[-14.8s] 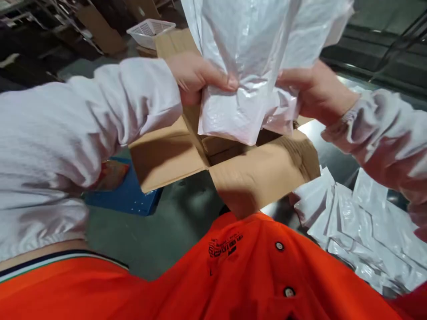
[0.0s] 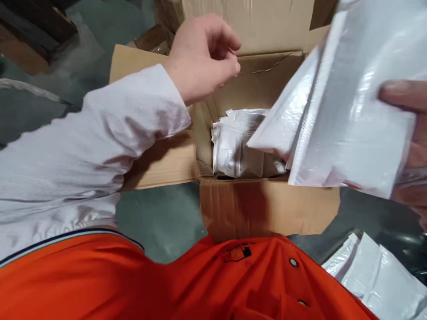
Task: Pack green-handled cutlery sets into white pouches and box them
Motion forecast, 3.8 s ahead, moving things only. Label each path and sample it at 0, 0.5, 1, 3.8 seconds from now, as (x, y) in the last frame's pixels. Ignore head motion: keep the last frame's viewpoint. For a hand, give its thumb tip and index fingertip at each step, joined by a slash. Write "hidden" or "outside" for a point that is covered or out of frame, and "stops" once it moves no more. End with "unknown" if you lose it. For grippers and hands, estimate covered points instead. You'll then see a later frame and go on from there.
second bunch of white pouches: hidden (256, 144) (263, 152) hidden
left hand: (230, 72)/(237, 50) (200, 84)/(200, 75) (260, 144)/(272, 147) unknown

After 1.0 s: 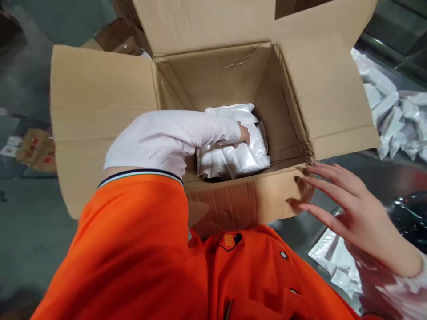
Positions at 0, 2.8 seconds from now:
right hand: (305, 206)/(298, 179) (350, 252)/(344, 247)

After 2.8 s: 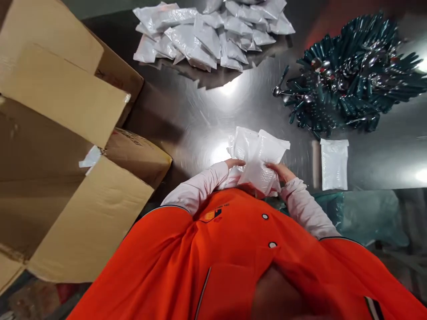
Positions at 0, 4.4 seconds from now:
third bunch of white pouches: (258, 160) outside
right hand: (264, 165)/(266, 163) (139, 199)/(80, 169)

